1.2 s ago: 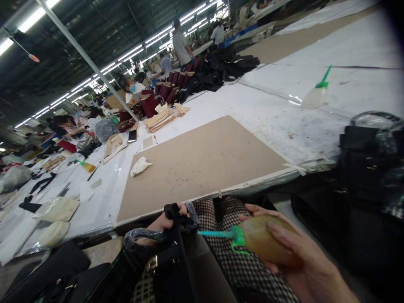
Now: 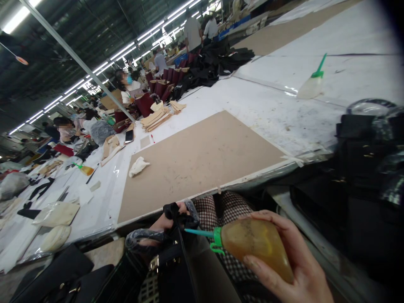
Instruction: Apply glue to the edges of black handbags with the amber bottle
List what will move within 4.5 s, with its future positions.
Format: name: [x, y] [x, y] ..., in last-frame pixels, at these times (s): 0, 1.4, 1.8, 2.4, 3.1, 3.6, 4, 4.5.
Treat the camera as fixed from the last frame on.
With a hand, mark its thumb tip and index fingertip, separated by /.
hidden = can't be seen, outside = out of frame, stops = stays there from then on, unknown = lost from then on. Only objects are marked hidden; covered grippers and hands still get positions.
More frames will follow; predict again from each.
amber glue bottle with green nozzle: [252, 244] hidden [274, 257] [278, 251] [274, 223] [272, 225] [270, 227] [260, 229]
black handbag with plastic-wrapped handles: [183, 265] hidden hidden hidden [193, 276] [188, 274] [194, 279] [194, 281]

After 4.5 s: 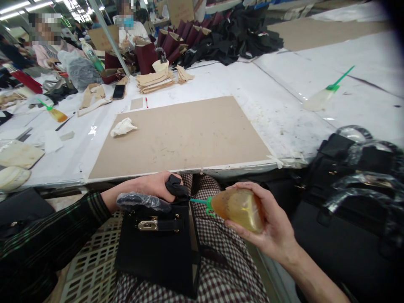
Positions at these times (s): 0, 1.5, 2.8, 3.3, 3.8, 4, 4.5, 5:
amber glue bottle with green nozzle: [235, 207] [234, 222] [235, 241] [237, 242] [243, 241] [266, 231] [226, 199] [219, 192]
black handbag with plastic-wrapped handles: [159, 237] [160, 239] [159, 240] [158, 240] [154, 242] [143, 230] [152, 220] [151, 210]
left hand: [172, 202]/[178, 195] [172, 203]/[179, 195] [171, 205]/[178, 198] [172, 207]/[179, 199] [159, 208]/[162, 198] [149, 213]/[146, 206] [150, 218]/[147, 215] [156, 203]/[153, 198]
right hand: [226, 220]/[239, 186] [225, 232]/[229, 199] [227, 252]/[230, 215] [229, 252]/[234, 218] [235, 250]/[240, 217] [264, 234]/[266, 209] [225, 206]/[234, 188] [214, 195]/[222, 179]

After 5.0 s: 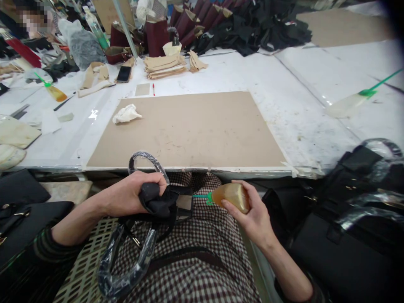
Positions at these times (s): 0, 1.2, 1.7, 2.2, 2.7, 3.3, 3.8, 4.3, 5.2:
amber glue bottle with green nozzle: [229, 197] [221, 196] [224, 209] [227, 208] [226, 214] [237, 236] [241, 227] [240, 224] hidden
black handbag with plastic-wrapped handles: [155, 212] [161, 208] [160, 215] [161, 225] [162, 222] [167, 227] [168, 224] stops
left hand: [159, 205]/[157, 199] [159, 208]/[159, 206] [152, 224]/[157, 222] [150, 240]/[161, 241] [154, 237]/[163, 240] [160, 230]/[162, 235] [162, 226]/[160, 229] [161, 228]/[163, 230] [161, 221]/[160, 222]
right hand: [223, 200]/[233, 183] [216, 201]/[224, 185] [220, 213]/[228, 196] [223, 205]/[229, 198] [225, 207]/[224, 207] [236, 232]/[229, 226] [235, 223]/[240, 211] [233, 223]/[238, 212] unknown

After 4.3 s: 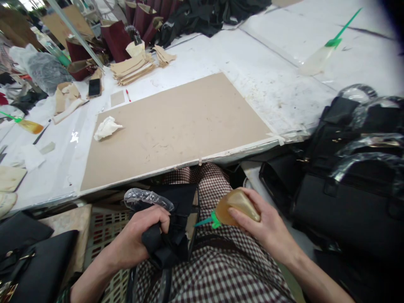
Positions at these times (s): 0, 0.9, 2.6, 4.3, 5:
amber glue bottle with green nozzle: [235, 207] hidden [224, 121] [274, 153] [159, 194]
black handbag with plastic-wrapped handles: [167, 227] [165, 226] [165, 216] [115, 174] [124, 168]
left hand: [161, 233]/[162, 236] [160, 227]/[158, 228] [161, 221]/[157, 220] [71, 140]/[75, 140] unknown

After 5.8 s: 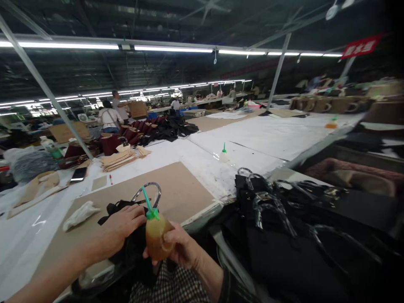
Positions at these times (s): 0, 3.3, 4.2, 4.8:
amber glue bottle with green nozzle: [158, 237] [189, 249] [182, 240] [186, 250]
black handbag with plastic-wrapped handles: [134, 244] outside outside outside
left hand: [131, 227]/[148, 225] [116, 281]/[130, 263] [144, 273]/[149, 255] [144, 266]/[149, 255]
right hand: [163, 236]/[147, 229] [195, 251]/[196, 231] [185, 250]/[187, 229] [187, 262]/[186, 240]

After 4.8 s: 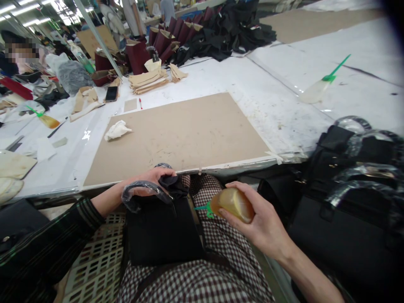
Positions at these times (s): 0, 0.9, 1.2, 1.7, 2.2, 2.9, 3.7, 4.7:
amber glue bottle with green nozzle: [231, 205] [227, 214] [251, 207] [243, 233] [233, 233] [241, 238] [235, 240] [253, 276]
black handbag with plastic-wrapped handles: [164, 226] [162, 230] [153, 233] [156, 265] [153, 271] [152, 275] [155, 275] [161, 269]
left hand: [171, 197]/[177, 187] [168, 208]/[173, 196] [146, 212]/[153, 210] [154, 280]/[158, 283] [153, 286]/[158, 291] [152, 293]/[156, 299] [153, 294]/[159, 298] [153, 283]/[158, 287]
right hand: [222, 209]/[227, 188] [222, 216]/[221, 197] [251, 204]/[246, 192] [235, 237]/[241, 213] [225, 238]/[227, 214] [234, 238]/[237, 217] [231, 233]/[233, 224] [253, 271]/[242, 238]

